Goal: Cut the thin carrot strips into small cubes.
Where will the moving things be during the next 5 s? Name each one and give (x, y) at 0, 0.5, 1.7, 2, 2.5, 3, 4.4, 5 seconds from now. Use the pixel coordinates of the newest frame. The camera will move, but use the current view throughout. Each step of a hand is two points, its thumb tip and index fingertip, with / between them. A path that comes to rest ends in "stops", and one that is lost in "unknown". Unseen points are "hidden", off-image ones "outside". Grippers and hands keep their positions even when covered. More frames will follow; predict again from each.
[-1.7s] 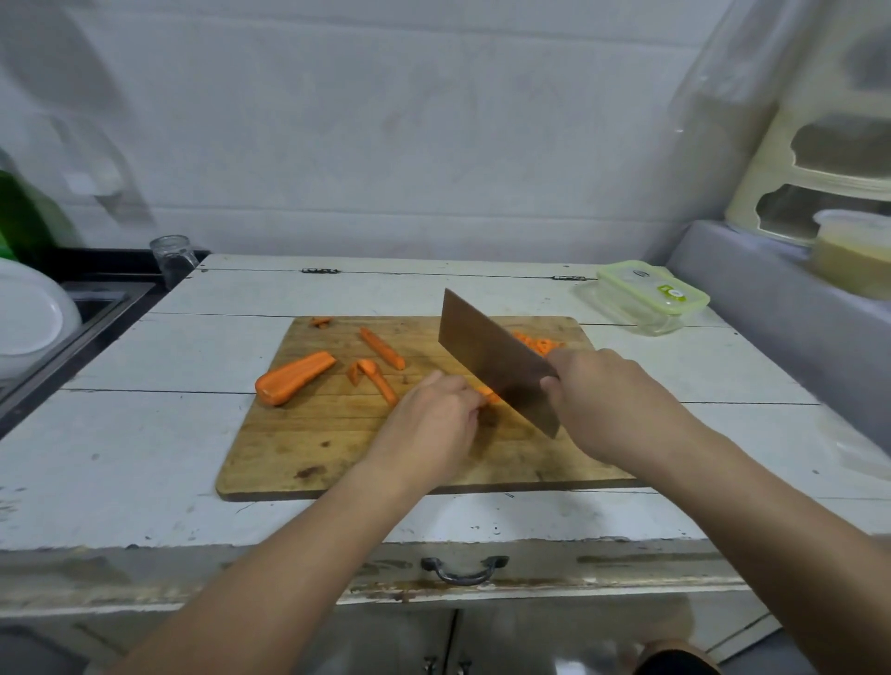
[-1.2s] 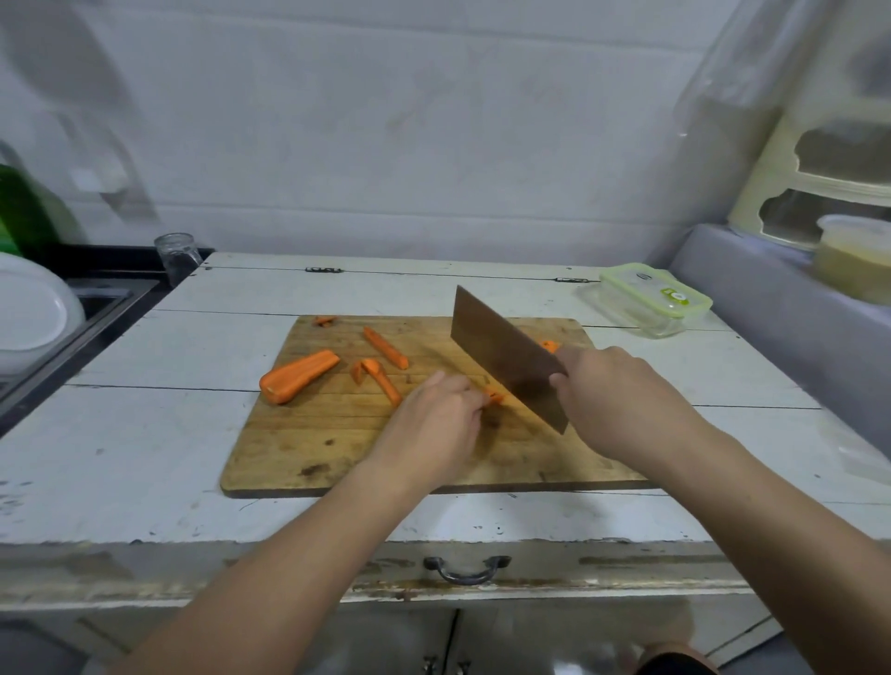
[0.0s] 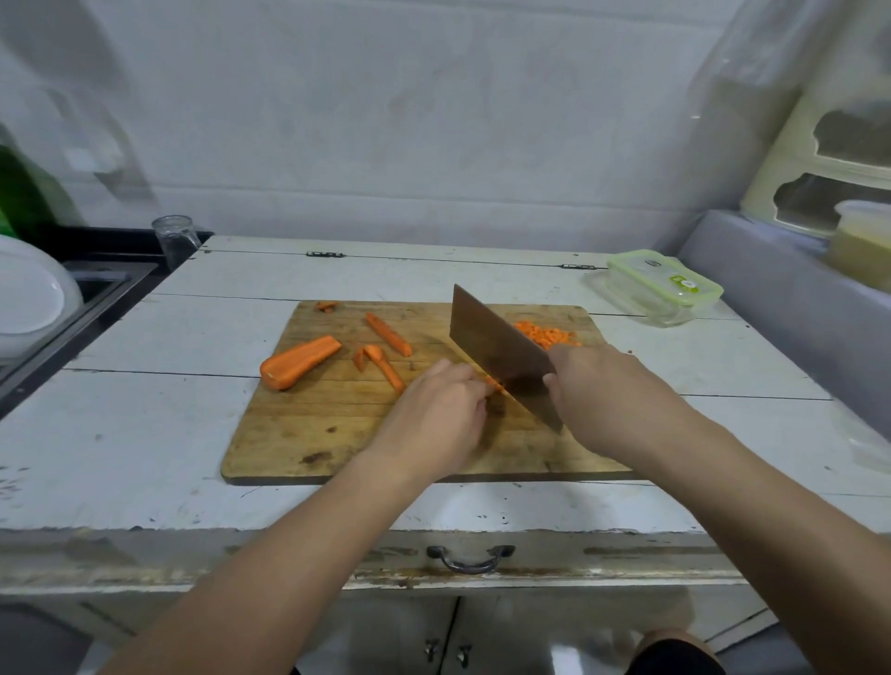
cleaver with wooden handle: (503, 352) (518, 342) (503, 353) (488, 350) (517, 347) (475, 350) (498, 364) (520, 353)
bunch of thin carrot strips: (493, 385) (490, 386) (489, 389) (484, 388) (482, 391) (476, 392) stops
left hand: (483, 392)/(496, 386) (483, 393)/(491, 397) (477, 398)/(491, 387) (477, 397)/(490, 395) (477, 401)/(485, 390) (469, 403)/(472, 407) (477, 410)/(483, 392) (473, 411)/(480, 391)
right hand: (557, 375)/(557, 381) (566, 361)/(570, 370) (552, 373)/(562, 386) (551, 384)/(546, 387) (567, 368)/(573, 383) (533, 377)/(530, 380) (554, 384)/(568, 403) (565, 368)/(574, 378)

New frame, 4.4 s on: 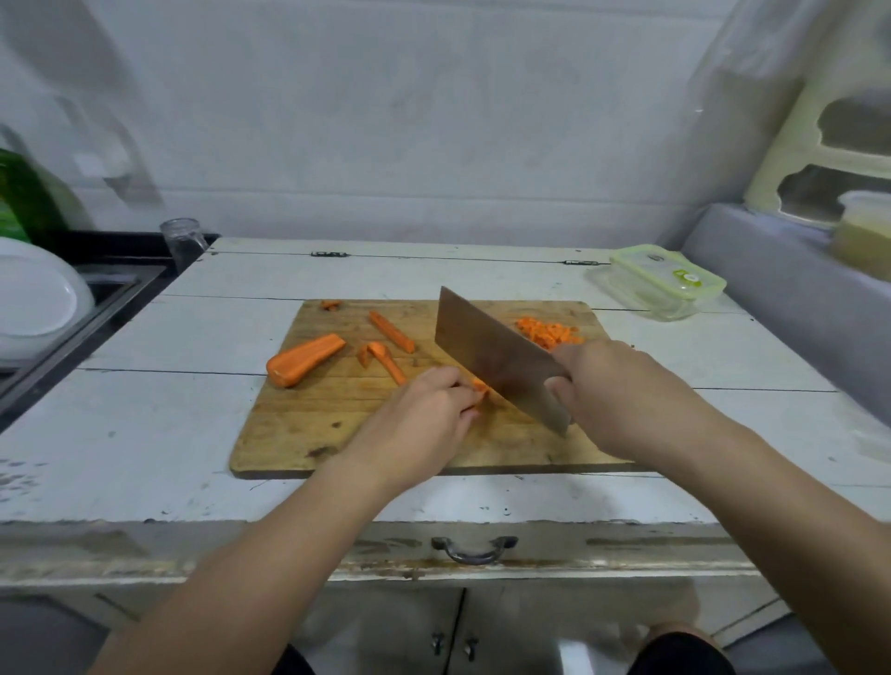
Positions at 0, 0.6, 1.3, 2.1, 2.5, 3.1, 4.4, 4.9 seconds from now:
cleaver with wooden handle: (498, 358) (520, 347) (488, 355) (471, 351) (515, 356) (530, 352) (506, 365) (512, 353)
left hand: (479, 404)/(485, 386) (475, 404)/(482, 386) (475, 404)/(484, 388) (470, 405)/(478, 398) (475, 405)/(475, 408) (471, 405)/(492, 392) stops
right hand: (554, 377)/(568, 394) (565, 361)/(575, 371) (539, 372)/(549, 382) (519, 372)/(527, 379) (576, 376)/(589, 395) (593, 369)/(609, 388) (556, 384)/(568, 391) (566, 377)/(583, 389)

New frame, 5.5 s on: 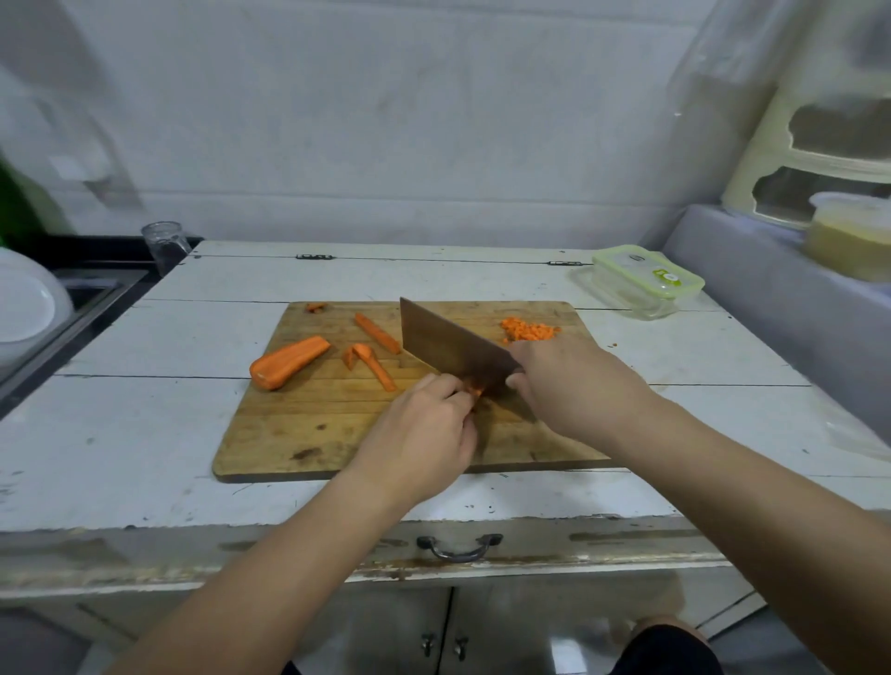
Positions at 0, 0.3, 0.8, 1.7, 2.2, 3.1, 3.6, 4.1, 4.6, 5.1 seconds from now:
cleaver with wooden handle: (458, 351) (492, 349) (489, 371) (485, 373) (509, 356) (490, 379) (492, 380) (492, 379) (517, 358) (497, 382)
left hand: (469, 412)/(475, 400) (469, 415)/(478, 391) (465, 414)/(477, 396) (463, 417)/(474, 403) (457, 420)/(469, 397) (458, 426)/(466, 414) (457, 425)/(466, 417) (457, 426)/(466, 414) (459, 413)/(475, 402) (392, 377)/(417, 379)
right hand: (514, 373)/(524, 379) (546, 373)/(561, 381) (546, 389)/(562, 397) (546, 391)/(561, 402) (562, 378)/(574, 389) (558, 397)/(564, 413) (560, 399)/(577, 416) (556, 402)/(576, 416) (573, 384)/(583, 396) (555, 403)/(563, 414)

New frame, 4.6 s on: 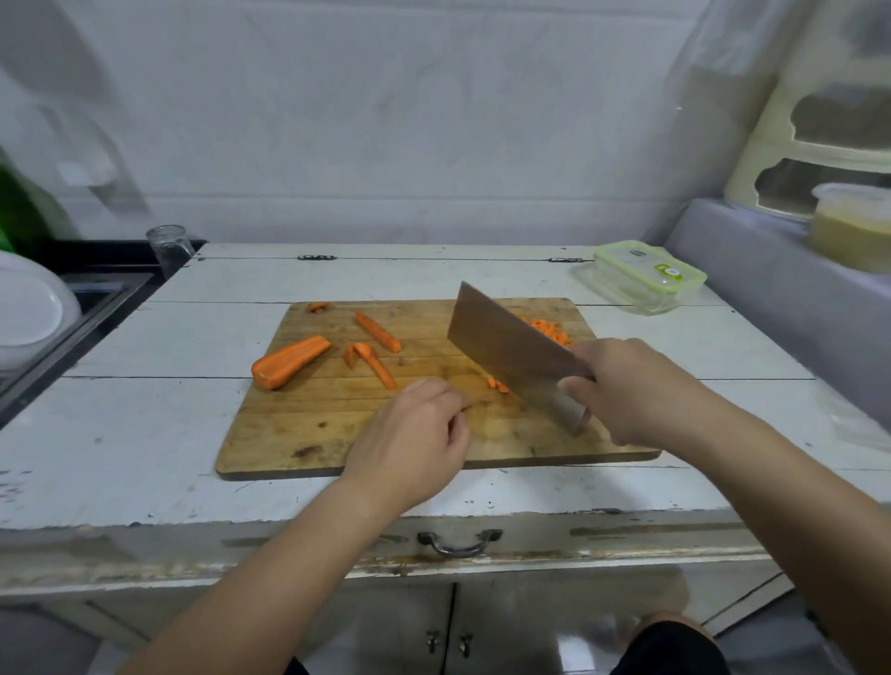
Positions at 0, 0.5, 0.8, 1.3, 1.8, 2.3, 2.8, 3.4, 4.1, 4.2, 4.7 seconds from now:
cleaver with wooden handle: (515, 353) (496, 377) (540, 344) (533, 395) (531, 390) (528, 390) (519, 372) (478, 329) (507, 306) (504, 319) (480, 335)
thick carrot stick: (377, 331) (377, 331) (377, 331) (377, 331) (377, 331) (377, 331) (378, 331) (380, 331) (433, 377) (432, 382) (443, 364)
left hand: (458, 409)/(474, 398) (392, 374)/(416, 376) (399, 375)/(422, 377) (461, 359)/(505, 373) (506, 349)/(546, 368) (504, 346)/(548, 360) (402, 288)/(440, 282) (361, 330)/(383, 325) (434, 368)/(432, 403) (421, 383)/(420, 415) (433, 385)/(437, 392)
right hand: (571, 379)/(581, 390) (554, 398)/(561, 409) (592, 359)/(600, 373) (640, 404)/(628, 406) (636, 412)/(628, 407) (636, 413)/(625, 407) (620, 408)/(613, 403) (511, 346)/(513, 370) (545, 340)/(547, 359) (545, 353)/(548, 369) (537, 360)/(533, 378)

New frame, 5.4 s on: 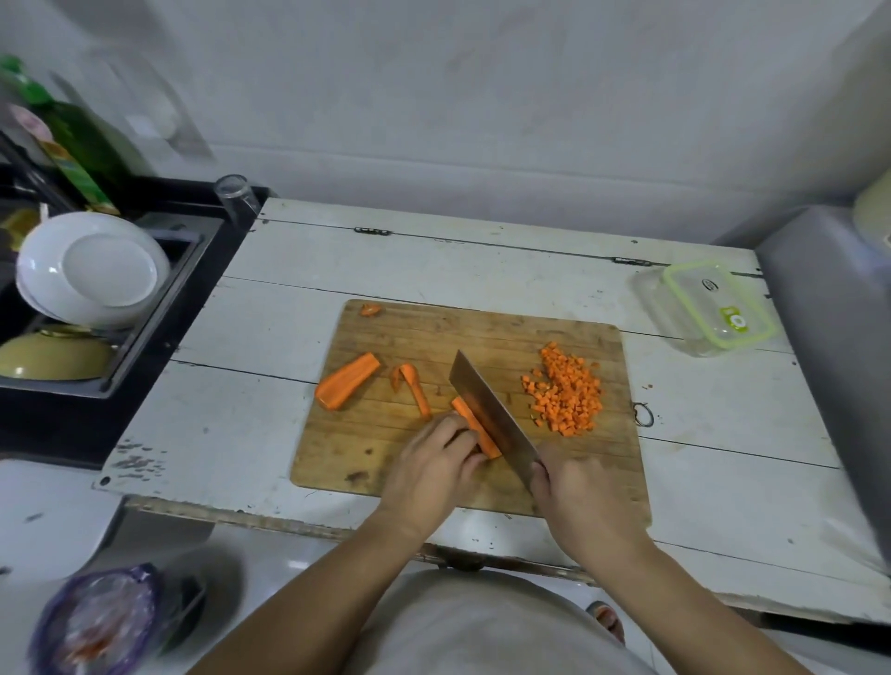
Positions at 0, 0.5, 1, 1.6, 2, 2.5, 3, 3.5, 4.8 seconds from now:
cleaver with wooden handle: (496, 416) (496, 420) (493, 420) (491, 422) (487, 419) (474, 409) (470, 399) (527, 395) (628, 401)
thick carrot stick: (476, 427) (475, 427) (473, 426) (472, 425) (472, 424) (463, 411) (463, 415) (476, 434) (476, 434)
left hand: (479, 452)/(478, 442) (480, 452)/(478, 440) (481, 452)/(479, 435) (481, 450)/(477, 438) (481, 449)/(481, 434) (481, 447)/(478, 436) (479, 453)/(481, 443) (449, 472)/(457, 450) (523, 370)/(523, 377)
right hand: (536, 455)/(535, 458) (542, 462)/(542, 470) (556, 529)/(547, 510) (554, 503)/(543, 492) (562, 493)/(538, 481) (535, 477)/(519, 469) (526, 464)/(511, 453) (558, 443)/(562, 450) (648, 448)/(633, 446)

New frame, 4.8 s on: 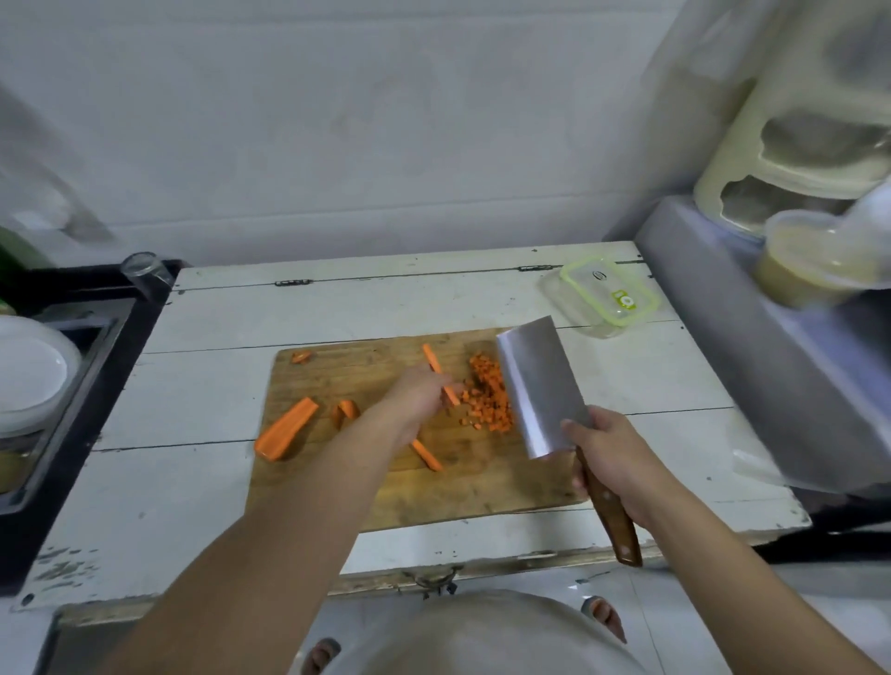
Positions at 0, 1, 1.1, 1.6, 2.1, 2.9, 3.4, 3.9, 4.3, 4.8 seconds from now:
cleaver with wooden handle: (542, 385) (523, 410) (520, 414) (501, 418) (496, 422) (454, 429) (440, 442) stops
split carrot strip: (440, 374) (430, 444) (439, 441) (422, 440) (418, 442) hidden hidden hidden hidden hidden
left hand: (452, 380)/(453, 386) (418, 449)/(418, 443) (428, 454)/(426, 450) (401, 460)/(417, 434) (405, 444)/(410, 434) (431, 483)/(428, 459) (433, 479)/(429, 460) stops
right hand: (566, 422)/(555, 424) (554, 452)/(544, 450) (551, 453)/(545, 455) (531, 454)/(525, 458) (527, 460)/(526, 472) (491, 465)/(491, 475) (489, 489)/(481, 490) (492, 495)/(479, 494) (487, 497)/(481, 496) (497, 494)/(486, 494)

